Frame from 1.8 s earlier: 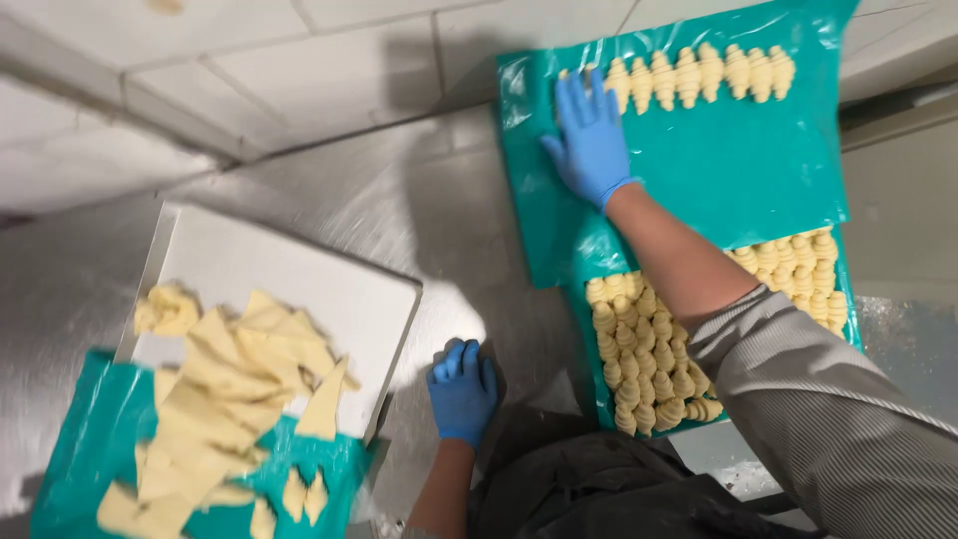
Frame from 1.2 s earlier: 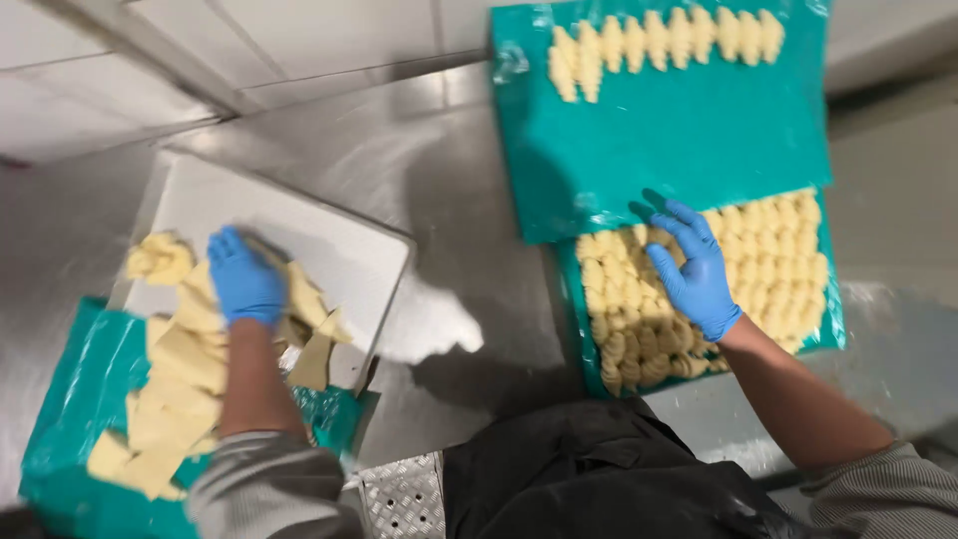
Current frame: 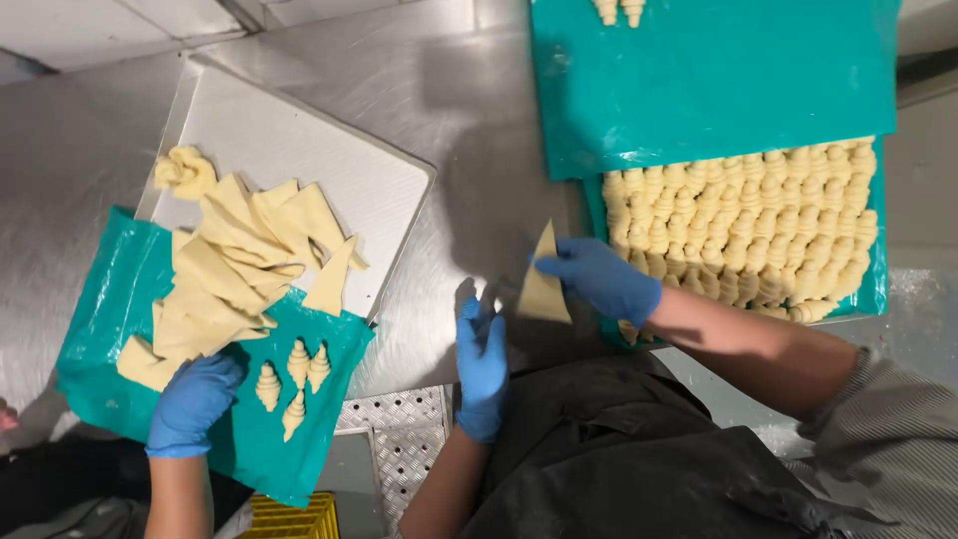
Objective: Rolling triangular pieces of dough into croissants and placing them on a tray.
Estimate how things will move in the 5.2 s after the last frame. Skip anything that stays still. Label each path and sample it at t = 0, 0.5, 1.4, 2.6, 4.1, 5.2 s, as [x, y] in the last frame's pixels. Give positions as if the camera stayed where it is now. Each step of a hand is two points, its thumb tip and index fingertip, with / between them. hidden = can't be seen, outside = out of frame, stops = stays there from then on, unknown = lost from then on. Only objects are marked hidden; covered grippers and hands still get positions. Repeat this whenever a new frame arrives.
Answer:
dough triangle rolled into a croissant: [542, 284] [526, 267] [522, 249] [524, 253] [521, 235] [602, 285]
left hand: [500, 318]/[482, 289] [568, 352]/[558, 299] [568, 347]/[557, 295] [529, 324]/[526, 305] [524, 308]/[520, 271] [543, 307]/[543, 285]
right hand: [537, 256]/[528, 256] [516, 260]/[516, 253] [505, 146]/[508, 134] [557, 331]/[543, 299] [542, 307]/[534, 268] [634, 286]/[592, 264]

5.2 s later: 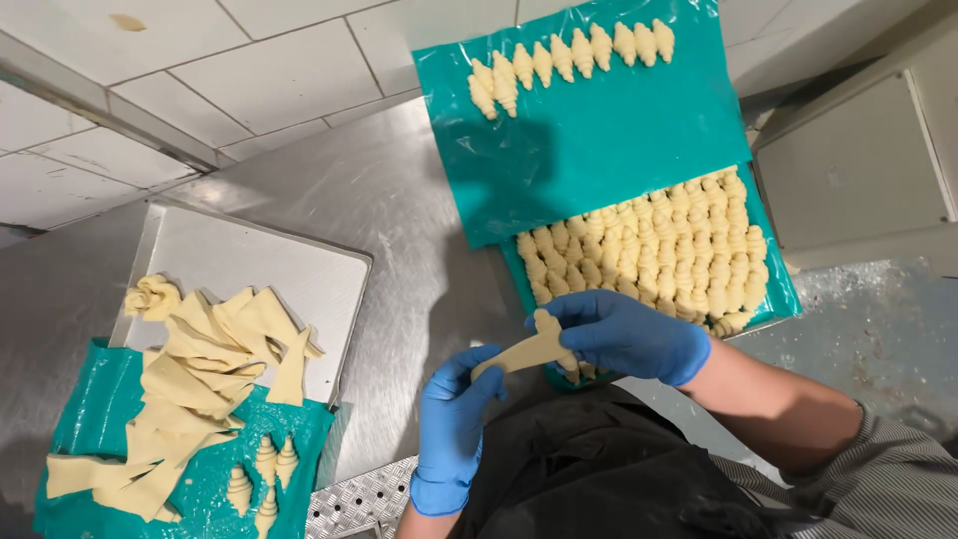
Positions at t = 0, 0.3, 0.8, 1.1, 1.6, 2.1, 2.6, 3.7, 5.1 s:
dough triangle rolled into a croissant: [539, 346] [592, 346] [598, 362] [598, 364] [588, 374] [580, 355] [564, 112] [528, 95] [528, 95]
dough triangle rolled into a croissant: [290, 373] [290, 373] [290, 373] [290, 373] [290, 373] [290, 373] [290, 373] [288, 372] [471, 317]
left hand: [497, 373]/[495, 352] [514, 375]/[514, 351] [544, 386]/[547, 364] [544, 391]/[547, 370] [544, 389]/[546, 370] [544, 369]/[551, 349] [458, 388]/[454, 363] [303, 400]/[285, 399] [550, 412]/[532, 359]
right hand: [565, 343]/[532, 327] [620, 345]/[580, 317] [625, 376]/[578, 347] [615, 367]/[581, 341] [603, 382]/[562, 351] [594, 361]/[562, 332] [570, 115]/[562, 109] [587, 218]/[590, 185] [471, 293]/[472, 290]

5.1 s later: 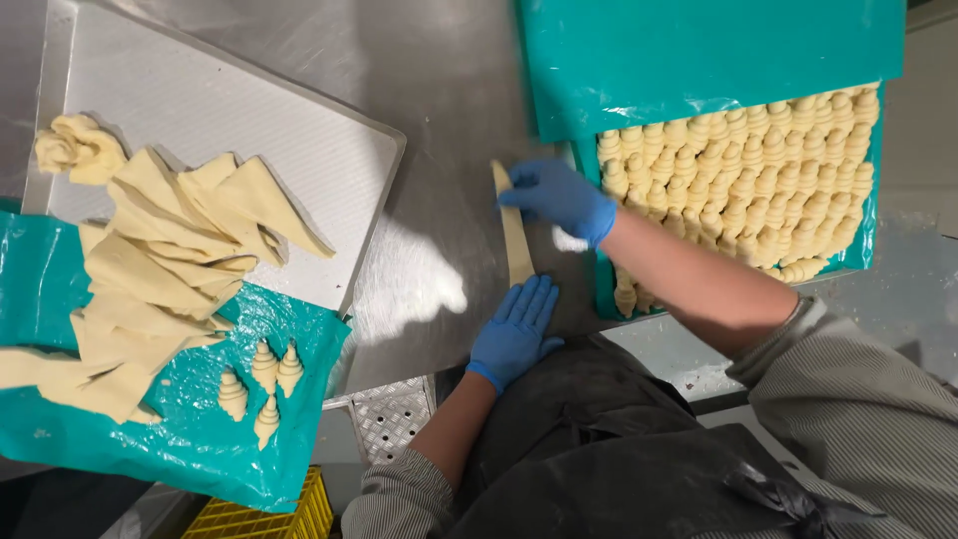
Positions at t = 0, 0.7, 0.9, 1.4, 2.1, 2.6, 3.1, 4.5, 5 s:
dough triangle rolled into a croissant: [515, 240] [517, 242] [527, 246] [524, 241] [525, 235] [518, 223] [498, 212] [649, 338] [682, 335]
left hand: [560, 339]/[551, 284] [539, 321]/[532, 279] [526, 310]/[520, 296] [521, 300]/[515, 293] [534, 316]/[528, 276] [518, 291]/[512, 249] [489, 313]/[459, 277] [570, 345]/[573, 315] [574, 338]/[577, 313]
right hand: [502, 202]/[499, 197] [517, 206]/[516, 190] [550, 312]/[542, 294] [560, 304]/[544, 285] [544, 319]/[538, 271] [534, 296]/[526, 251] [507, 242]/[493, 220] [660, 339]/[613, 292] [679, 338]/[627, 288]

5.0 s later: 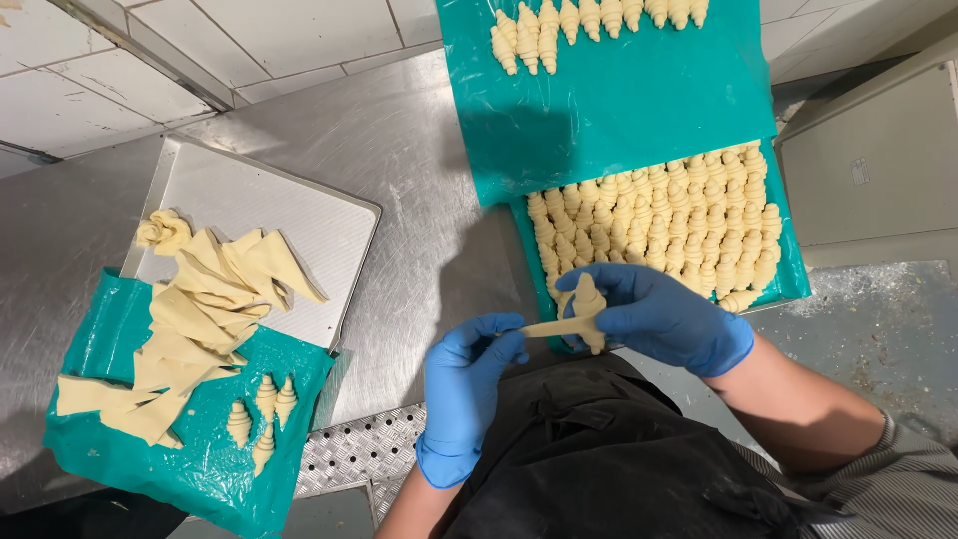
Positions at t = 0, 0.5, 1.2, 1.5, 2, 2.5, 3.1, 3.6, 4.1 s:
dough triangle rolled into a croissant: [585, 316] [574, 321] [587, 184] [584, 45] [573, 42] [561, 37] hidden hidden hidden
flat dough triangle: [281, 262] [281, 262] [281, 262] [281, 262] [281, 262] [281, 262] [282, 260] [249, 293] [400, 288]
left hand: [519, 338]/[522, 319] [537, 333]/[540, 317] [502, 338]/[495, 307] [465, 350]/[462, 329] [404, 362]/[401, 345] [287, 257]/[274, 235] [289, 257]/[274, 238] [282, 301]/[262, 298] [432, 336]/[413, 309]
right hand: [598, 328]/[560, 296] [591, 326]/[557, 302] [598, 176]/[582, 164] [587, 47]/[588, 36] [532, 74]/[549, 21] [607, 200]/[609, 173] [602, 244]/[606, 215] [521, 282]/[515, 250] [445, 314]/[438, 286]

